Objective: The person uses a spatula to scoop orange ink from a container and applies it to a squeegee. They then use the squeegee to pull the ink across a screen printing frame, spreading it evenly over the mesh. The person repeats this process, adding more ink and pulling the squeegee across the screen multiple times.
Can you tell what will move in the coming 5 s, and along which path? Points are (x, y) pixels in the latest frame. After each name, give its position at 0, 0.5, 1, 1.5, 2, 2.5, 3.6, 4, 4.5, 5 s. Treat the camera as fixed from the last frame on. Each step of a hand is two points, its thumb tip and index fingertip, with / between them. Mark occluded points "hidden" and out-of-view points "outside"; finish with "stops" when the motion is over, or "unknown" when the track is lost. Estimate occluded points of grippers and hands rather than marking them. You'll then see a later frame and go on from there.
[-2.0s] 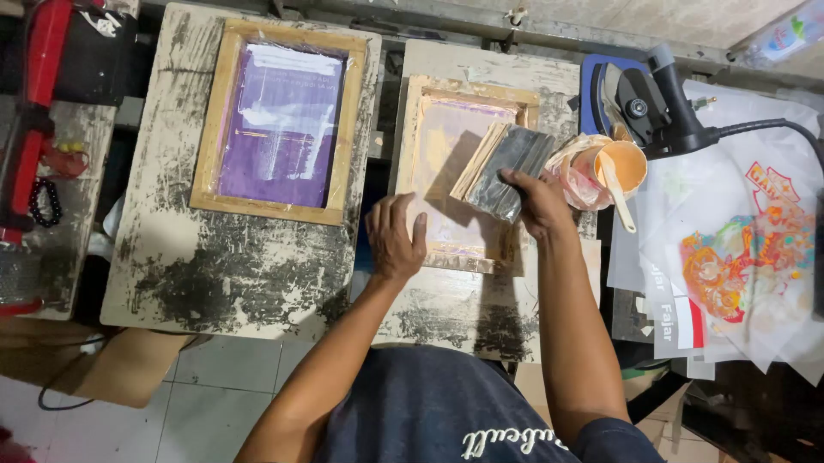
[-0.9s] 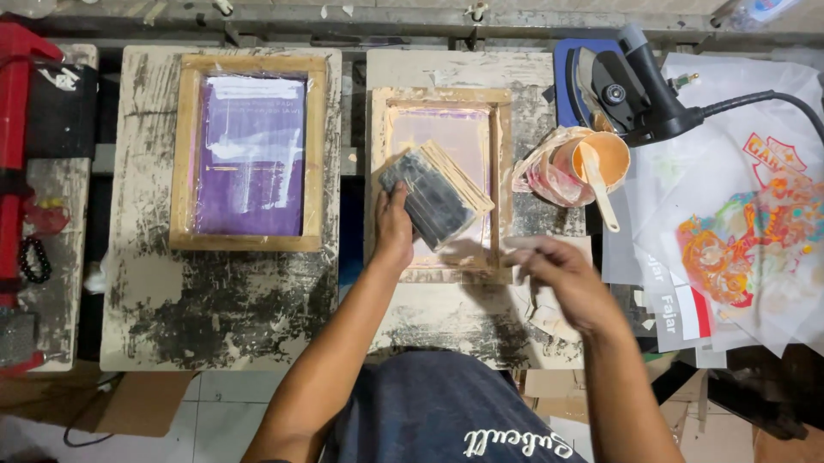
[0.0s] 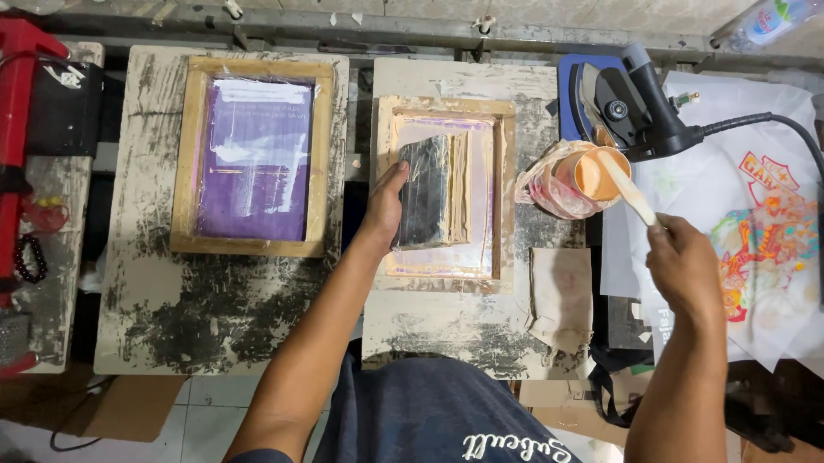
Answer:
ink-stained metal squeegee: (431, 192) (440, 203) (445, 204) (445, 205) (444, 205) (443, 206) (435, 185) (433, 166) (418, 138) (405, 147)
cream plastic spatula: (628, 189) (575, 165) (544, 164) (540, 165) (538, 168) (533, 175) (512, 213) (505, 223) (511, 221) (467, 190)
left hand: (402, 168)/(403, 160) (413, 169)/(407, 159) (415, 168)/(409, 157) (416, 168)/(409, 157) (416, 168)/(412, 157) (417, 169)/(410, 159) (414, 146)/(404, 137) (408, 128)/(402, 120) (384, 106)/(374, 98) (376, 118)/(362, 110)
right hand: (655, 227)/(649, 219) (608, 215)/(603, 219) (591, 209)/(585, 195) (590, 209)/(586, 187) (588, 211)/(588, 194) (592, 216)/(587, 197) (579, 248)/(568, 228) (572, 253)/(555, 224) (567, 253)/(561, 233) (486, 245)/(481, 210)

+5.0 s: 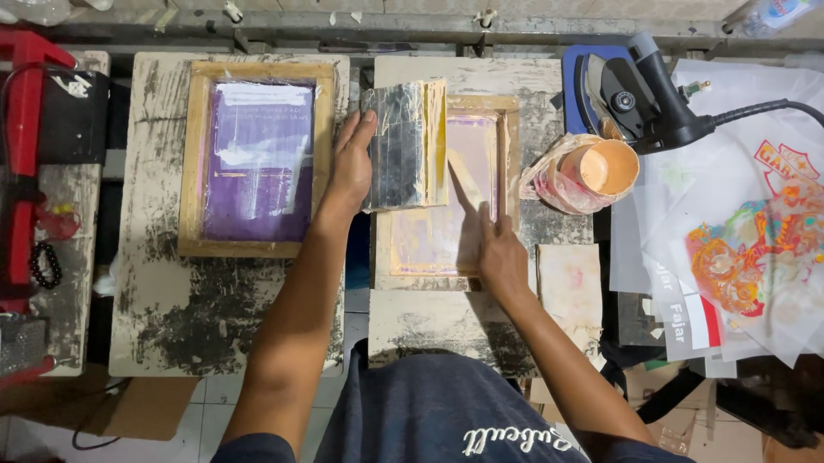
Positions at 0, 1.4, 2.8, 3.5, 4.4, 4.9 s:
ink-stained metal squeegee: (404, 145) (424, 182) (417, 174) (395, 179) (397, 180) (426, 196)
cream plastic spatula: (469, 186) (519, 159) (462, 262) (477, 179) (484, 241) (605, 186)
left hand: (374, 117)/(361, 108) (405, 159)/(412, 159) (394, 153)/(403, 156) (372, 163)/(379, 159) (373, 162)/(378, 156) (394, 174)/(377, 161)
right hand: (489, 242)/(484, 206) (560, 209)/(546, 197) (516, 291)/(496, 275) (484, 241)/(485, 206) (509, 294)/(502, 268) (614, 217)/(620, 204)

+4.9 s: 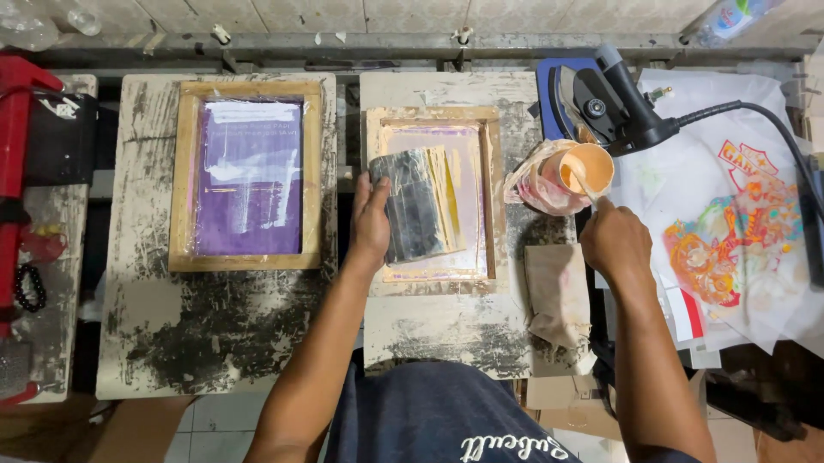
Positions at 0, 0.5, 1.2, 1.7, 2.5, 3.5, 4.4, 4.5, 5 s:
ink-stained metal squeegee: (417, 203) (435, 205) (441, 221) (420, 225) (443, 233) (421, 187) (461, 185) (461, 195) (449, 235)
left hand: (386, 182)/(368, 172) (450, 210)/(416, 193) unknown
right hand: (596, 217)/(601, 205) (439, 280)/(452, 221) (449, 235)/(456, 226) (416, 238)/(443, 219) (442, 243)/(460, 232) (411, 199)/(428, 189) (458, 200)/(476, 188) (458, 210)/(473, 195) (457, 251)/(451, 230)

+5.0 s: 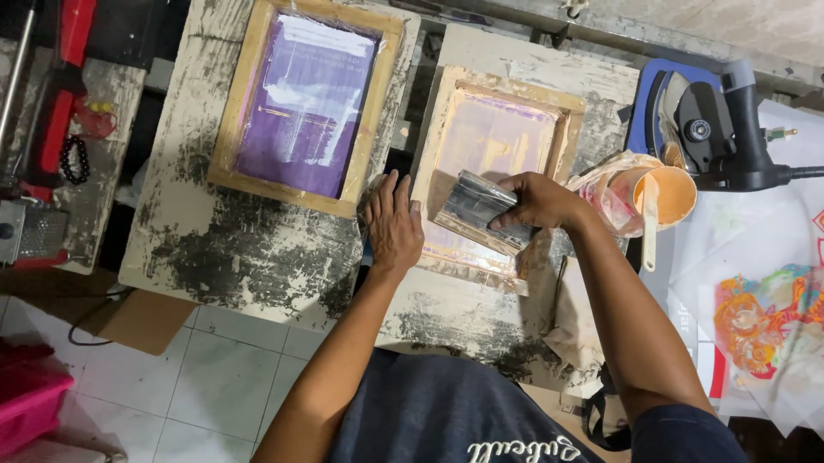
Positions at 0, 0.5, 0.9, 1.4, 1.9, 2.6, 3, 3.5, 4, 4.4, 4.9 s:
ink-stained metal squeegee: (484, 212) (474, 222) (473, 210) (493, 155) (517, 123) (528, 161) (517, 139) (507, 116) (493, 105) (486, 125) (481, 167)
left hand: (415, 200)/(407, 178) (416, 198)/(408, 175) (412, 195)/(407, 172) (413, 193)/(407, 170) (424, 200)/(416, 175) (486, 197)/(502, 173) (479, 148)/(490, 130) (490, 119)/(502, 96) (436, 157)/(433, 140) (440, 185)/(432, 166) (437, 183)/(429, 162)
right hand: (488, 231)/(487, 207) (479, 240)/(475, 214) (485, 223)/(483, 195) (497, 172)/(499, 143) (526, 148)/(538, 127) (511, 153)/(518, 165) (563, 142)/(568, 132) (523, 140)/(528, 116) (524, 132)/(527, 115) (515, 144)/(513, 131) (504, 176)/(499, 167)

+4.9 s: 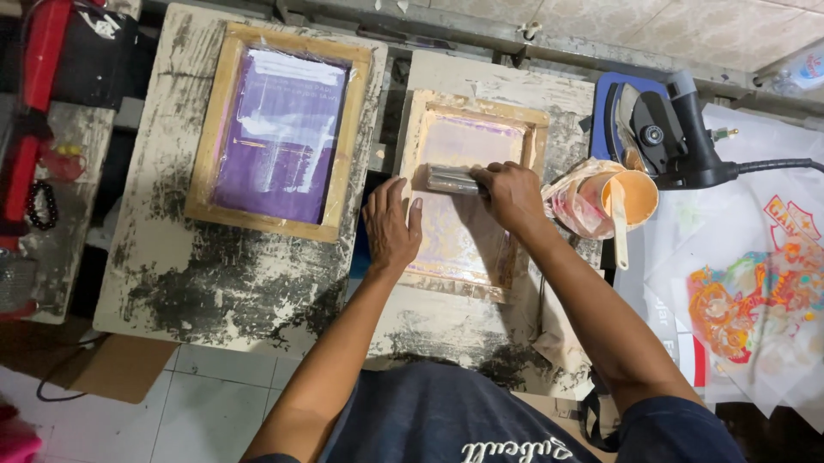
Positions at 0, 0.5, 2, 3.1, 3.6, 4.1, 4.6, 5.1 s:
ink-stained metal squeegee: (456, 181) (454, 185) (458, 153) (468, 146) (465, 159) (463, 158) (453, 193) (456, 197)
right hand: (478, 188)/(473, 180) (481, 193)/(473, 180) (486, 170)/(486, 161) (495, 165)/(494, 156) (489, 179)/(483, 166) (494, 178)/(495, 171) (483, 202)/(478, 194) (479, 203)/(477, 199)

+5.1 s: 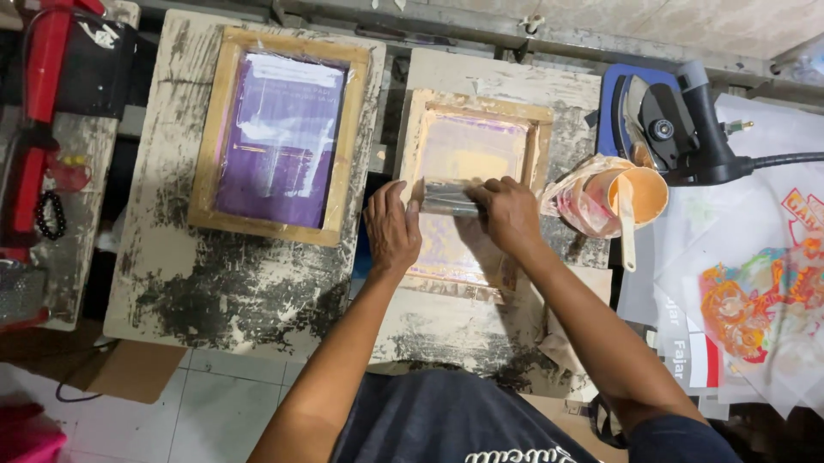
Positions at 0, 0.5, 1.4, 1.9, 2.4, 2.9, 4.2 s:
ink-stained metal squeegee: (455, 197) (454, 168) (466, 147) (452, 200) (456, 196) (453, 174) (457, 172)
right hand: (478, 203)/(476, 199) (487, 182)/(482, 169) (494, 169)/(493, 158) (482, 210)/(480, 202) (480, 202)/(475, 195) (486, 182)/(484, 174) (487, 187)/(489, 183)

